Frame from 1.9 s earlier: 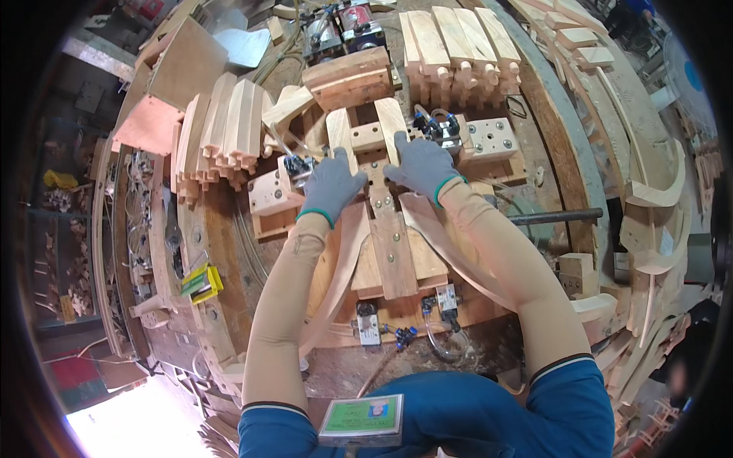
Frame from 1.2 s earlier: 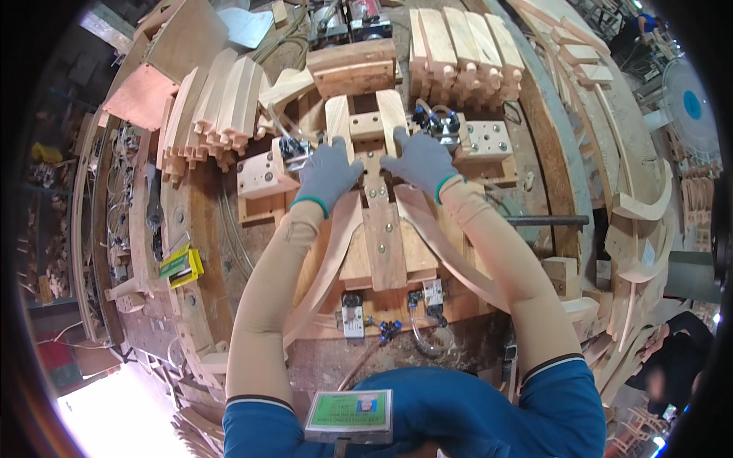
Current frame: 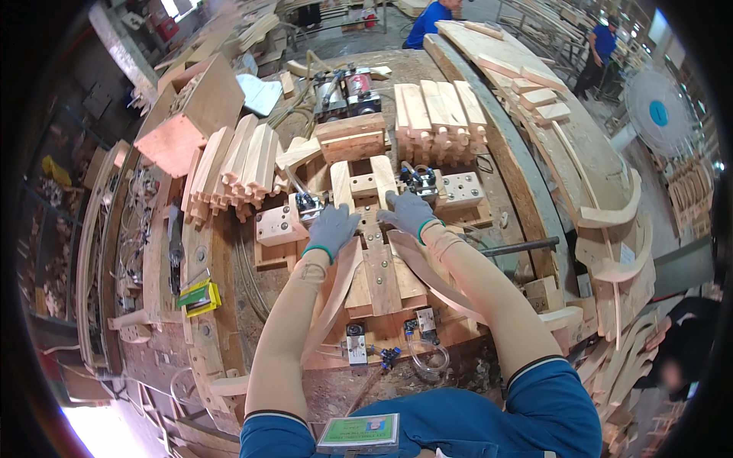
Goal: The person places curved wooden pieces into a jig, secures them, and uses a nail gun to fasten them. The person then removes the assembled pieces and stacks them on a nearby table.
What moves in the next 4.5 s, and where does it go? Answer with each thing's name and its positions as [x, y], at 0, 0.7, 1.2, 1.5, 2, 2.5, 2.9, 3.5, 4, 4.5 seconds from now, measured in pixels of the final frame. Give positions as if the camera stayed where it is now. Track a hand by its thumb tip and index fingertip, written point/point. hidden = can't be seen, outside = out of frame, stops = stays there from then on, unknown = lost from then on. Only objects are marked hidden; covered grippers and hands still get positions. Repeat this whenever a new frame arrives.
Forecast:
left hand: [359, 222]/[347, 214] [326, 320]/[315, 315] [321, 314]/[317, 310] [319, 318]/[314, 313] [362, 318]/[355, 312] [366, 313]/[358, 309] [361, 316]/[354, 311] [360, 311]/[354, 306] [359, 317]/[357, 311] [360, 320]/[357, 314]
right hand: [381, 214]/[392, 203] [453, 305]/[456, 284] [426, 316]/[432, 311] [424, 328]/[438, 308] [443, 349]/[440, 336] [447, 357]/[448, 343] [438, 361]/[441, 345] stops

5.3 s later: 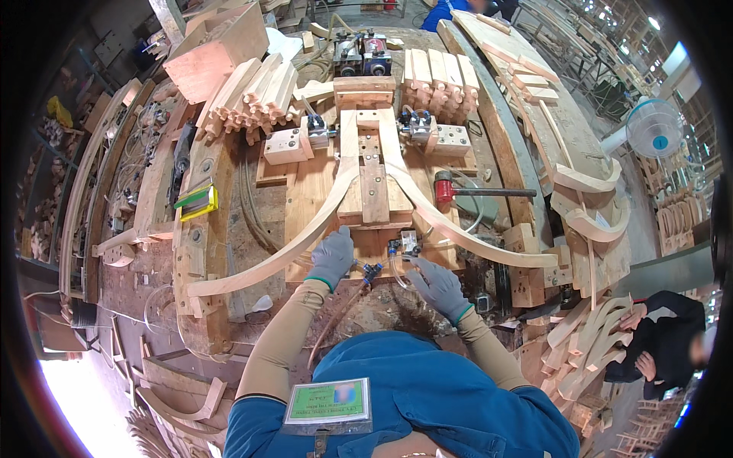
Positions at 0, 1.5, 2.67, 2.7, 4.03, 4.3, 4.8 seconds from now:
red-headed mallet with dark handle: [470, 191] [470, 191] [470, 191] [470, 191] [474, 192] [460, 174] outside
left hand: [347, 246]/[341, 237] [357, 237]/[343, 227] [310, 242]/[304, 238] [310, 243]/[304, 239] [315, 238]/[310, 233] stops
right hand: [415, 281]/[413, 271] [425, 277]/[429, 263] [422, 250]/[427, 241] [418, 256]/[423, 248] [471, 199]/[476, 187] [461, 187]/[473, 185] outside

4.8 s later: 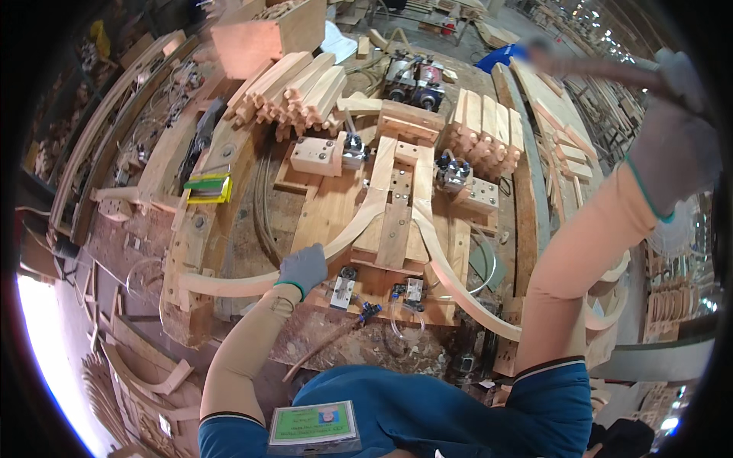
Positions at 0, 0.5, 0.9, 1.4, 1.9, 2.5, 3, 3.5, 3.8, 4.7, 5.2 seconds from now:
red-headed mallet with dark handle: [596, 69] [552, 34] [420, 151] [547, 100] [559, 58] [609, 89] [506, 156] [456, 179] [508, 141] [497, 240] [497, 240]
left hand: [319, 262]/[314, 256] [313, 258]/[310, 254] [331, 262]/[327, 257] [319, 265]/[315, 261] [329, 268]/[325, 263] [326, 265]/[322, 259] [312, 265]/[308, 256] [312, 268]/[304, 255] [305, 266]/[298, 251] [313, 267]/[307, 257] [339, 267]/[328, 248]
right hand: [687, 97]/[675, 79] [548, 59]/[527, 90] [430, 180]/[441, 185] [472, 143]/[466, 147] [601, 13]/[573, 11] [611, 128]/[581, 153] [503, 220]/[503, 203] [472, 192]/[481, 194] [503, 197]/[502, 198] [477, 252]/[479, 250] [468, 282]/[469, 269]

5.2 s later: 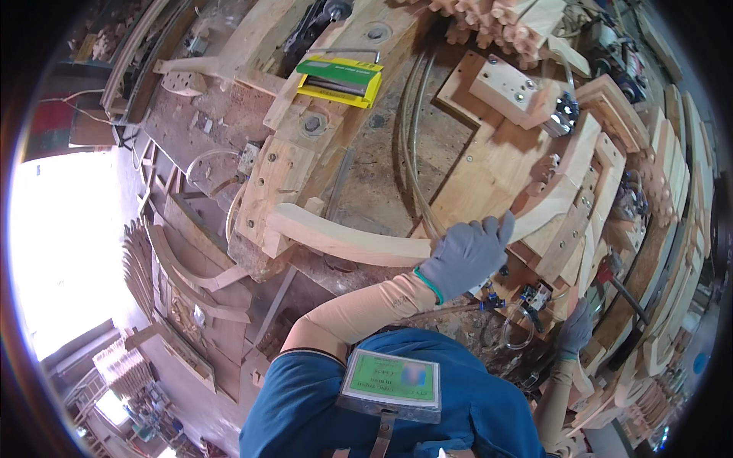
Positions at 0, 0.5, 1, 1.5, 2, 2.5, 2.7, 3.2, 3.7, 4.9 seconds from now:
left hand: [491, 249]/[490, 221] [495, 265]/[490, 237] [491, 277]/[489, 237] [486, 247]/[491, 233] [493, 236]/[494, 228] [478, 258]/[489, 244] [466, 253]/[481, 238] [464, 262]/[469, 253] [456, 250]/[463, 243] [454, 249]/[465, 242]
right hand: [577, 308]/[584, 297] [572, 319]/[576, 315] [576, 315]/[574, 317] [573, 313]/[576, 311] [578, 295]/[582, 288] [578, 299]/[581, 293] [574, 314]/[577, 309] [516, 349]/[524, 341] [488, 316]/[491, 303] [487, 324]/[488, 321]

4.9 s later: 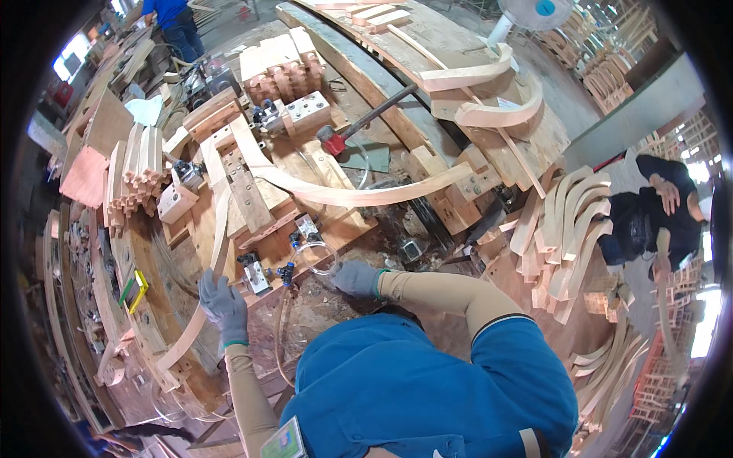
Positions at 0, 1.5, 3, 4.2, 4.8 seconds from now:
left hand: [227, 291]/[222, 282] [220, 307]/[201, 299] [216, 285]/[203, 278] stops
right hand: [336, 283]/[335, 279] [347, 112]/[349, 110] [203, 182]/[202, 188] [222, 168]/[212, 178] [225, 180]/[214, 188]

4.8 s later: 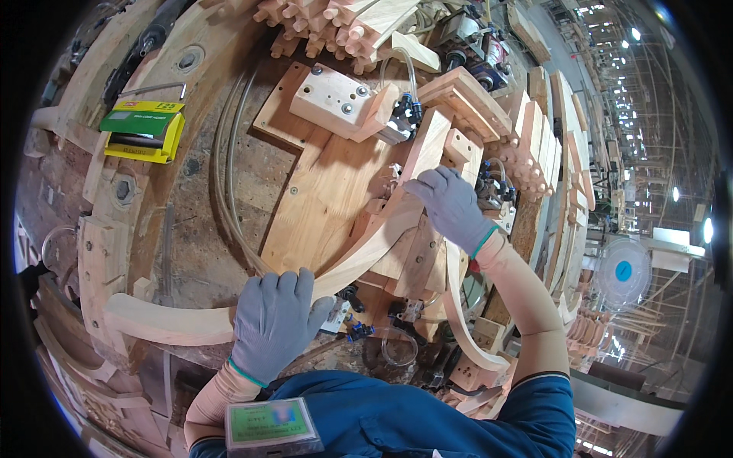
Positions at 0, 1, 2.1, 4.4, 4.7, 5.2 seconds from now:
left hand: [320, 304]/[304, 277] [319, 302]/[303, 274] [309, 281]/[286, 273] [309, 276]/[283, 265] [307, 272]/[275, 262] [316, 273]/[283, 263]
right hand: [428, 197]/[411, 184] [429, 188]/[413, 184] [501, 305]/[502, 300] [412, 369]/[409, 360] [433, 354]/[451, 347] [427, 349]/[451, 336]

